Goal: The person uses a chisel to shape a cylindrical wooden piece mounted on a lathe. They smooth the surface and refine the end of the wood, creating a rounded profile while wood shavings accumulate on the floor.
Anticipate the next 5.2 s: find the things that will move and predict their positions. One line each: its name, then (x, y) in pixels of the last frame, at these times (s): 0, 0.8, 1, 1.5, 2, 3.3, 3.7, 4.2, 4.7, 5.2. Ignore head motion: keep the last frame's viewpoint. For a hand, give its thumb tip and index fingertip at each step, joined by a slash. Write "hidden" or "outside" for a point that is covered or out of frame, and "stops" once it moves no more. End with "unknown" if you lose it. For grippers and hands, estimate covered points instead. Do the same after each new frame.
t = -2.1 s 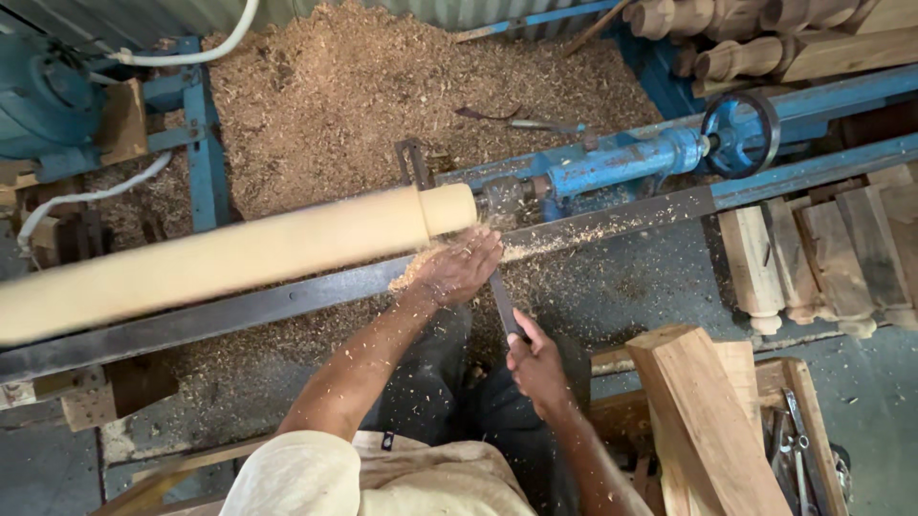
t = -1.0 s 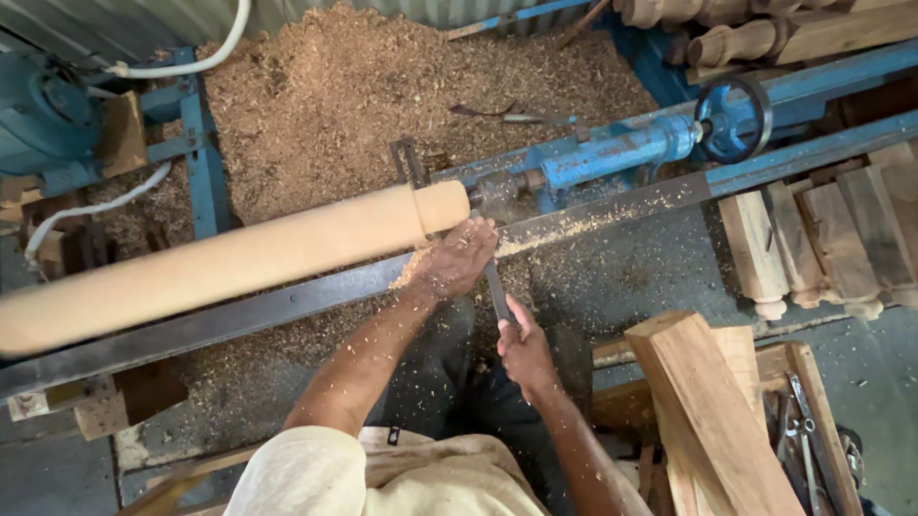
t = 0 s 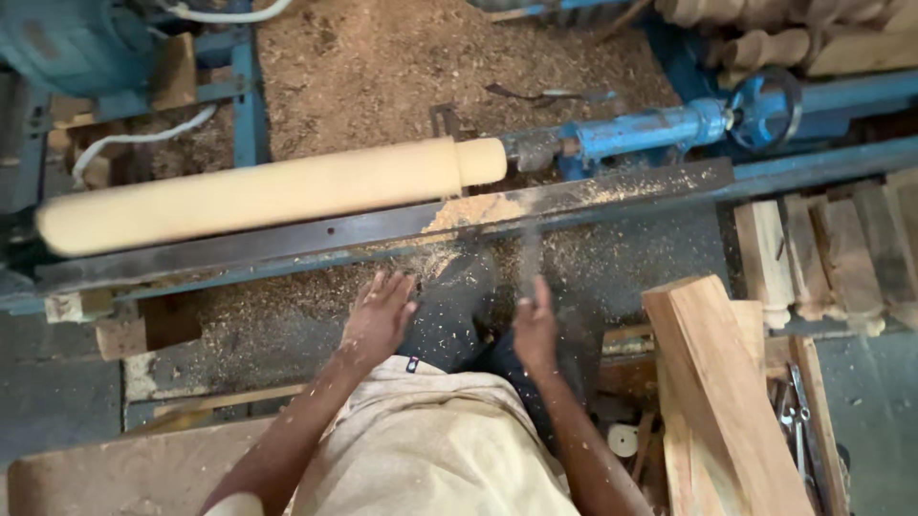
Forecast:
flat steel chisel: (529, 265) (530, 248) (506, 286) (494, 264) (494, 261) (502, 260) (490, 266) (502, 263) (505, 259) (498, 264)
left hand: (414, 307)/(414, 277) (531, 288)/(531, 285) (472, 267)/(493, 245) (479, 238)/(492, 220) (477, 234)/(491, 216) (477, 231)/(495, 215) (476, 240)/(495, 222) (479, 232)/(495, 219) stops
right hand: (522, 301)/(532, 277) (538, 322)/(540, 305) (511, 327)/(508, 323) (498, 307)/(503, 283) (498, 304)/(505, 279) (507, 296)/(513, 273) (490, 304)/(499, 281) (506, 297)/(510, 273) (512, 297)/(515, 273) (501, 298)/(507, 273)

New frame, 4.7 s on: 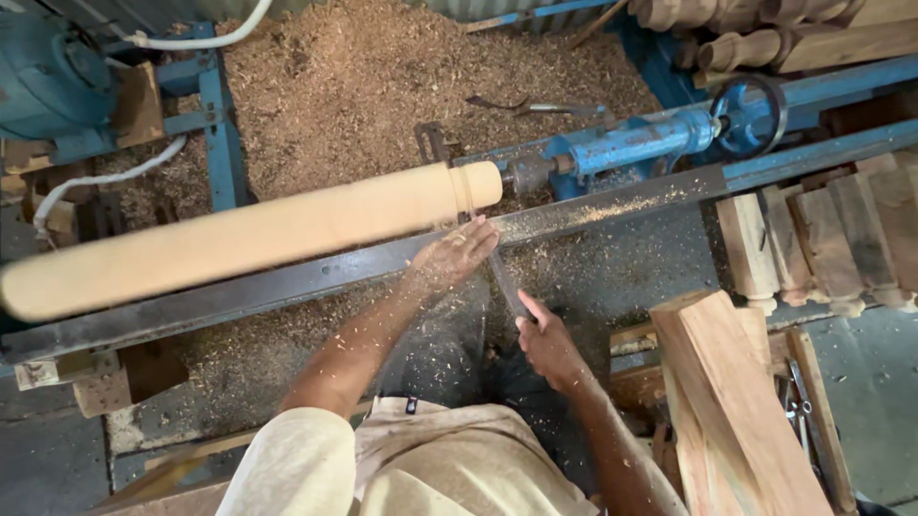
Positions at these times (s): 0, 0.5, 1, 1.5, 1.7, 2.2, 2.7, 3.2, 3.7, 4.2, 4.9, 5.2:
flat steel chisel: (506, 284) (499, 289) (497, 289) (504, 282) (507, 283) (583, 258) (670, 265) (560, 304) (533, 315) (471, 308) (490, 288) (488, 285)
left hand: (472, 259)/(494, 236) (469, 254)/(492, 236) (474, 258)/(492, 239) (473, 258)/(496, 235) (476, 256)/(497, 236) (511, 309)/(511, 296) (555, 375)/(573, 375) (517, 402)/(512, 390) (500, 377)/(499, 354) (441, 312)/(457, 286) (472, 261)/(490, 239) (472, 259)/(490, 239)
right hand: (519, 325)/(518, 297) (508, 329)/(510, 299) (502, 328)/(506, 299) (515, 323)/(516, 294) (520, 324)/(518, 296) (568, 294)/(564, 285) (628, 319)/(633, 301) (548, 362)/(545, 346) (531, 373)/(528, 354) (490, 350)/(485, 340) (492, 334)/(500, 305) (492, 333)/(499, 304)

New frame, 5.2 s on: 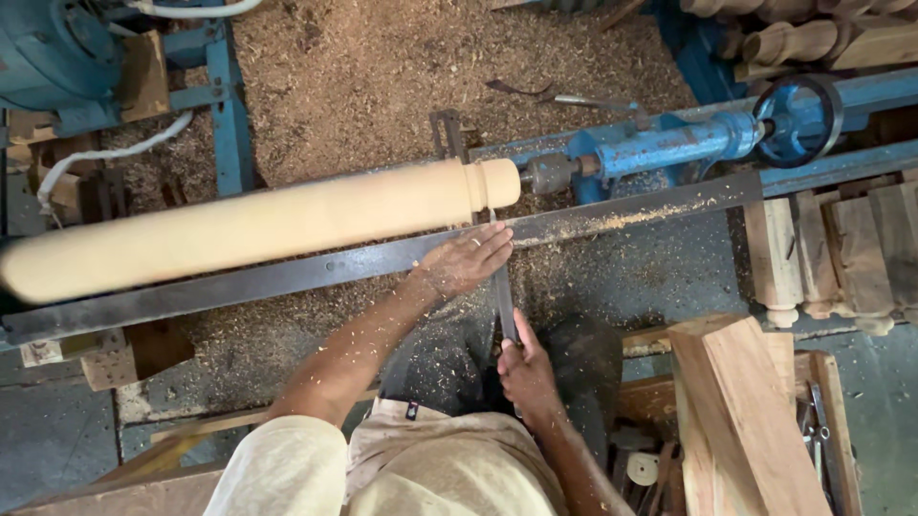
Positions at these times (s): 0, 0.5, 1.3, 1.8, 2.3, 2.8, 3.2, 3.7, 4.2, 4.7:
right hand: (504, 346)/(514, 313) (507, 347)/(518, 314) (506, 342)/(515, 309) (508, 338)/(516, 304) (529, 332)/(529, 301) (519, 332)/(522, 302) (516, 333)/(521, 301) (530, 331)/(530, 298) (528, 327)/(528, 296) (516, 331)/(518, 299)

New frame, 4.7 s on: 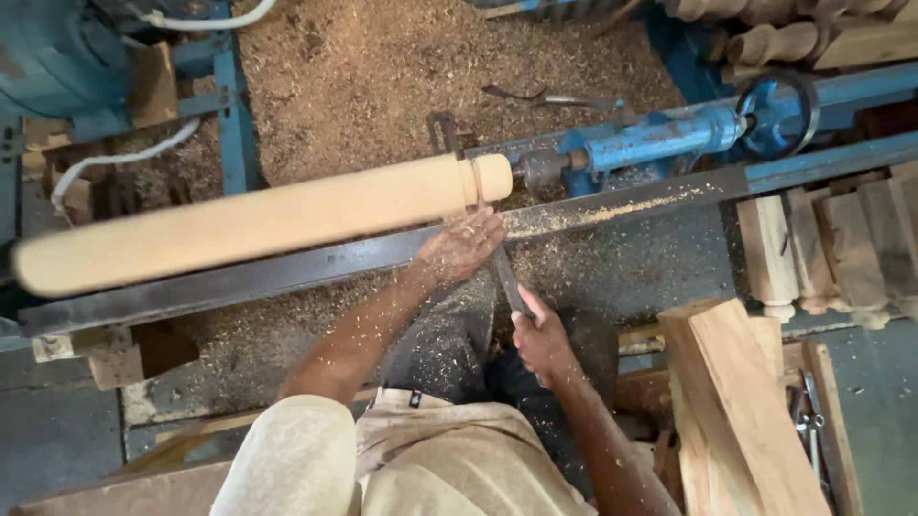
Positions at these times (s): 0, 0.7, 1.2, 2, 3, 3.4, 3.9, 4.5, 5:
flat steel chisel: (509, 280) (517, 276) (516, 274) (507, 275) (498, 278) (496, 277) (496, 272) (482, 261) (489, 264)
left hand: (479, 251)/(500, 229) (479, 252)/(504, 231) (482, 250)/(502, 230) (477, 252)/(499, 227) (481, 253)/(502, 232) (479, 252)/(502, 230) (480, 248)/(501, 227) (467, 247)/(487, 224) (490, 228)/(505, 215)
right hand: (515, 320)/(516, 290) (531, 317)/(530, 287) (527, 314)/(527, 285) (516, 315)/(517, 286) (494, 323)/(507, 297) (491, 323)/(504, 297) (493, 318)/(504, 290) (476, 311)/(479, 285) (485, 309)/(481, 293)

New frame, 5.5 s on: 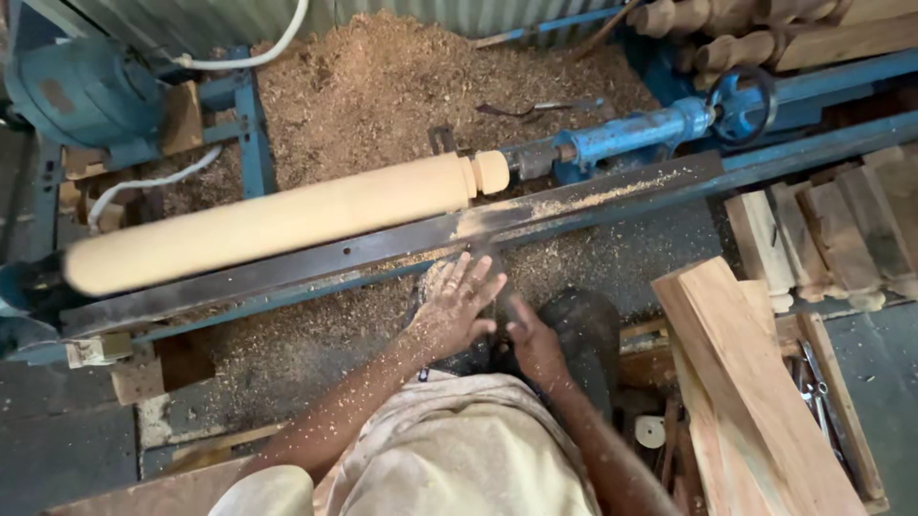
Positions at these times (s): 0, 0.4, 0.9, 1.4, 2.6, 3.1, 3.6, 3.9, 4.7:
flat steel chisel: (503, 304) (500, 260) (497, 282) (497, 273) stops
left hand: (493, 326)/(498, 279) (516, 282)/(517, 281) (472, 267)/(497, 249) (475, 259)/(494, 240) (476, 262)/(496, 244) (444, 218)/(428, 211) (479, 248)/(483, 228) (479, 248)/(485, 228) (483, 250)/(496, 228)
right hand: (515, 318)/(521, 289) (515, 323)/(526, 290) (508, 317)/(505, 309) (510, 310)/(510, 290) (513, 303)/(512, 282) (514, 300)/(515, 282) (513, 297)/(514, 276) (511, 300)/(510, 281) (510, 291)/(507, 274)

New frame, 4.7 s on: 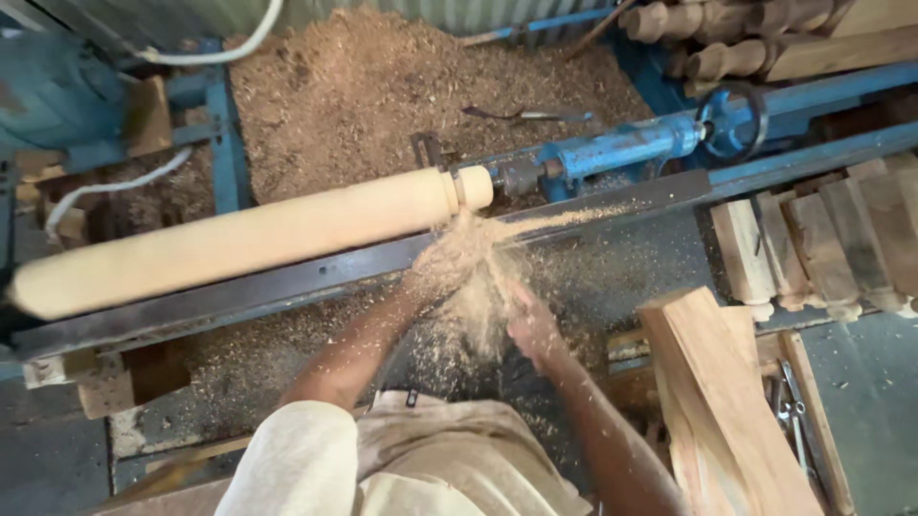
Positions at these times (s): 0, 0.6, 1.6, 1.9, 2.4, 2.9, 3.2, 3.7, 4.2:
left hand: (478, 256)/(492, 232) (267, 398)/(266, 386) (473, 250)/(491, 234) (470, 251)/(490, 233) (469, 249)/(490, 232) (470, 251)/(497, 237) (474, 252)/(491, 234) stops
right hand: (504, 302)/(502, 283) (511, 331)/(514, 307) (496, 325)/(504, 299) (497, 325)/(506, 299) (501, 323)/(509, 295) (493, 327)/(505, 300) (490, 327)/(502, 300) (502, 323)/(509, 294) (507, 318)/(511, 290)

